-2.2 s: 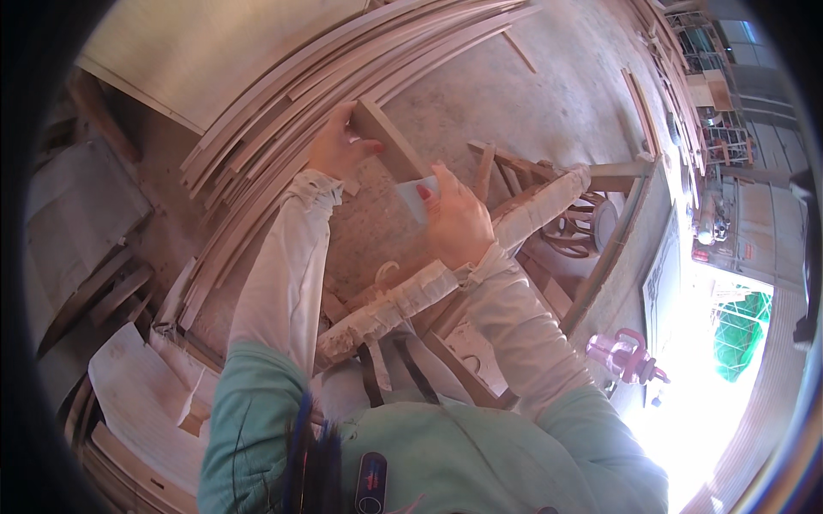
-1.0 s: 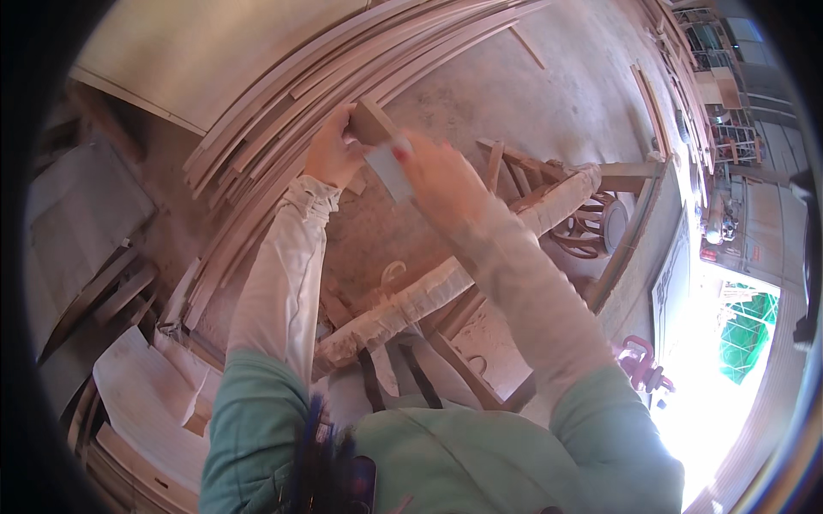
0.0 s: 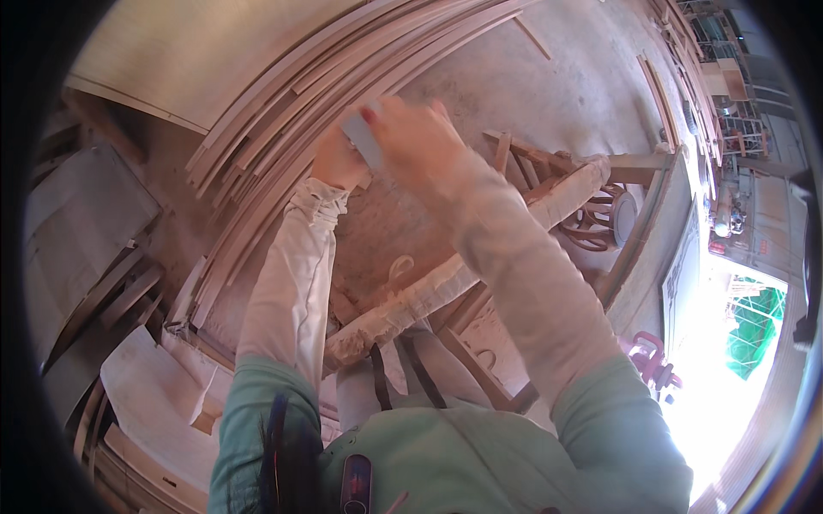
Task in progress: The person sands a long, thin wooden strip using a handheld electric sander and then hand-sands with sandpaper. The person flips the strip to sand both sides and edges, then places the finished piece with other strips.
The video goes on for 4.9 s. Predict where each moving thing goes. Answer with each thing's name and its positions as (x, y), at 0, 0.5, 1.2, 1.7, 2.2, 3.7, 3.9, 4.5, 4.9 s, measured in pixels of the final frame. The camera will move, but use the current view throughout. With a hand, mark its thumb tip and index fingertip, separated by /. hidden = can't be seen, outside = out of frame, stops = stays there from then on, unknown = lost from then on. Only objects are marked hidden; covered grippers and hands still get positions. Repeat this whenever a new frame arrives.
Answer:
long thin wooden strip: (450, 193) (461, 198) (431, 215) (505, 310) (512, 324) (513, 314) (511, 314) (560, 357) (543, 342)
folded gray sandpaper sheet: (363, 136) (358, 128) (458, 255) (459, 260) (461, 257) (530, 336) (529, 338) (497, 311) (534, 352)
left hand: (379, 143)/(373, 116) (376, 142)/(370, 111) (357, 147)/(350, 111) (339, 137)/(335, 107) (338, 135)/(326, 104) (471, 286)/(493, 260) (413, 185)/(433, 182) (476, 280)/(491, 263) (483, 274)/(488, 261)
right hand: (362, 115)/(366, 106) (373, 125)/(378, 113) (467, 256)/(476, 229) (466, 267)/(474, 242) (471, 272)/(477, 246) (529, 344)/(539, 324) (528, 344)/(540, 324) (501, 318)/(516, 292) (540, 353)/(550, 332)

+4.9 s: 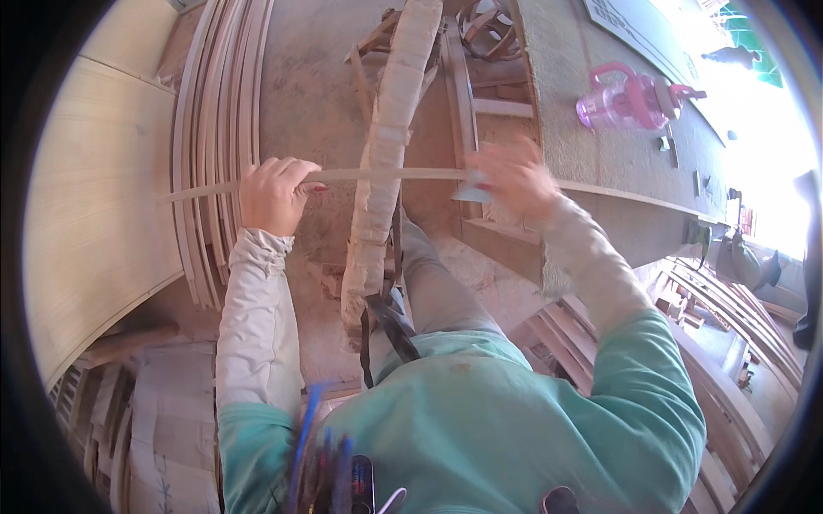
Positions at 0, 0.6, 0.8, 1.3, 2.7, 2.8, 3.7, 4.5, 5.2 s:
long thin wooden strip: (457, 175) (506, 173) (530, 177) (550, 181) (603, 189) (600, 189) (629, 187) (611, 191) (634, 194)
folded gray sandpaper sheet: (472, 189) (373, 184) (421, 185) (466, 186) (539, 192) (529, 189) (590, 186) (595, 199) (597, 199)
left hand: (322, 182)/(312, 171) (302, 181)/(297, 168) (304, 184)/(297, 172) (296, 185)/(283, 174) (436, 180)/(431, 162) (439, 175)/(434, 160) (410, 160)/(409, 148) (478, 178)/(479, 166) (488, 182)/(488, 171)
right hand: (479, 184)/(469, 158) (387, 176)/(375, 158) (437, 184)/(420, 163) (482, 185)/(462, 158) (551, 188)/(535, 161) (541, 186)/(523, 159) (594, 178)/(588, 164) (601, 187)/(595, 180) (607, 192)/(600, 181)

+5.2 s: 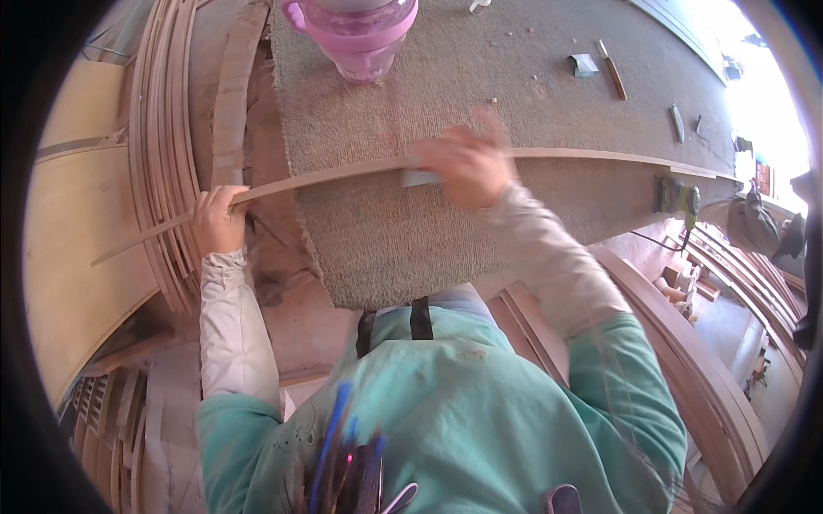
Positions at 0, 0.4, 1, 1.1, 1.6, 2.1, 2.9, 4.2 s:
long thin wooden strip: (521, 153) (487, 155) (535, 152) (535, 151) (484, 151) (511, 152) (590, 155) (587, 155)
folded gray sandpaper sheet: (419, 176) (337, 190) (454, 169) (448, 170) (508, 166) (401, 178) (501, 153) (463, 161)
left hand: (250, 199)/(242, 189) (256, 189)/(244, 184) (259, 190)/(243, 184) (257, 191)/(243, 187) (256, 192)/(243, 187) (256, 193)/(243, 187) (255, 187)/(246, 182) (408, 174)/(399, 153)
right hand: (440, 161)/(419, 149) (358, 171)/(336, 161) (457, 162)/(444, 142) (446, 160)/(433, 140) (519, 159)/(499, 139) (425, 164)/(403, 149) (512, 138)/(515, 125) (477, 162)/(472, 143)

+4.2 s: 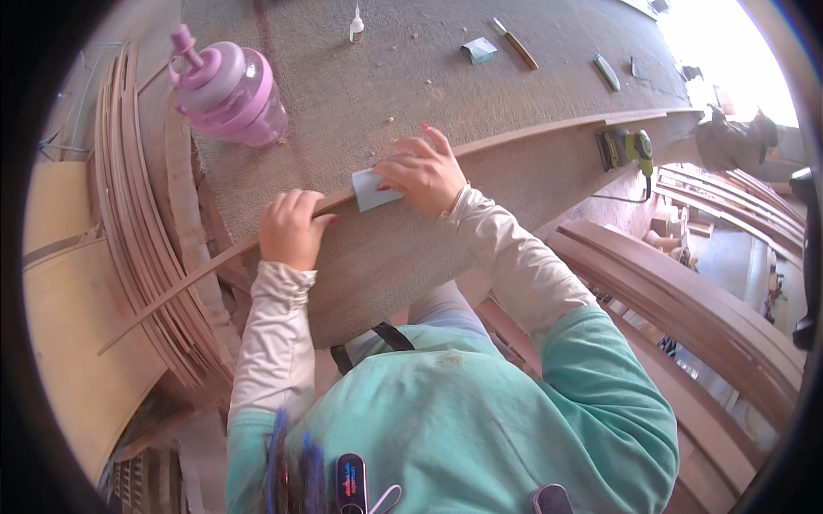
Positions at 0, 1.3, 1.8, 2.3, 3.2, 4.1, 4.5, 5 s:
long thin wooden strip: (495, 140) (522, 134) (520, 136) (530, 133) (608, 118) (594, 119) (562, 122) (569, 118)
folded gray sandpaper sheet: (374, 189) (395, 182) (370, 192) (389, 187) (559, 129) (551, 129) (462, 152) (480, 143)
left hand: (328, 216)/(313, 201) (329, 206)/(310, 202) (330, 204)/(312, 202) (323, 206)/(309, 203) (418, 171)/(409, 163) (412, 169)/(404, 161) (409, 168)/(401, 161) (414, 165)/(404, 157)
right hand: (388, 185)/(377, 169) (432, 170)/(407, 161) (413, 178)/(390, 171) (420, 180)/(400, 175) (564, 128)/(554, 116) (554, 126)/(548, 112) (492, 150)/(473, 142) (511, 138)/(492, 129)

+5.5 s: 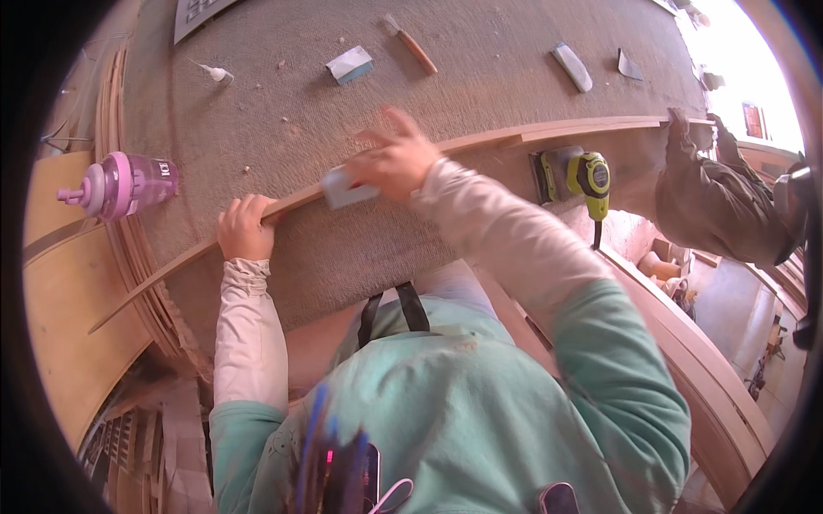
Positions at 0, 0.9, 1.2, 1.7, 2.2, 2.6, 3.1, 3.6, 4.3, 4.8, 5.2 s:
long thin wooden strip: (489, 137) (464, 144) (499, 136) (490, 142) (522, 132) (503, 129) (508, 131) (503, 138) (552, 135) (543, 132) (553, 129)
folded gray sandpaper sheet: (347, 188) (490, 146) (363, 188) (518, 130) (591, 206) (536, 225) (413, 272) (536, 134) (503, 136) (482, 136) (484, 134)
green electric sander: (574, 176) (574, 176) (574, 176) (574, 176) (580, 172) (531, 187) (396, 233) (396, 241) stops
left hand: (274, 213)/(268, 206) (280, 208)/(270, 205) (272, 212)/(265, 207) (381, 174)/(383, 160) (383, 171)/(382, 157) (336, 181)/(329, 171) (345, 180)/(337, 170) (392, 173)/(381, 160) stops
right hand: (383, 173)/(364, 163) (506, 139)/(491, 126) (387, 199)/(367, 159) (547, 131)/(528, 111) (597, 199)/(586, 194) (530, 228)/(520, 221) (420, 266)/(413, 256) (552, 150)/(544, 119) (482, 163)/(486, 129) (487, 157)/(482, 128) (487, 148)/(487, 121)

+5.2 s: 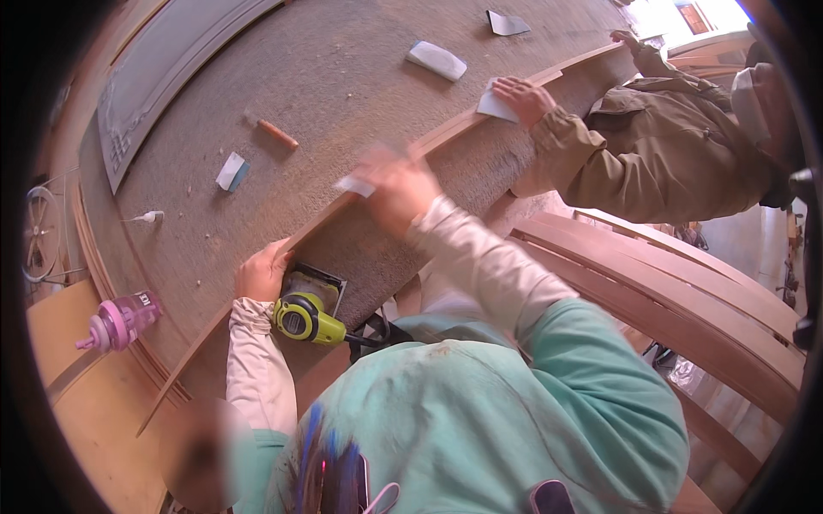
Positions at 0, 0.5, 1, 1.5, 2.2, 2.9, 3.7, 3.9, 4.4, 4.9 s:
long thin wooden strip: (435, 137) (416, 153) (389, 171) (390, 172) (427, 146) (444, 133) (450, 127) (429, 134) (455, 118) (448, 122)
folded gray sandpaper sheet: (366, 176) (465, 112) (400, 145) (408, 141) (496, 96) (379, 169) (388, 155) (522, 137) (480, 233) (479, 197)
right hand: (375, 188)/(365, 163) (431, 136)/(427, 119) (412, 159)/(399, 136) (427, 147)/(412, 127) (485, 105)/(476, 93) (399, 182)/(381, 154) (412, 174)/(396, 141) (504, 153)/(504, 131) (464, 253)/(462, 227) (468, 226)/(464, 187)

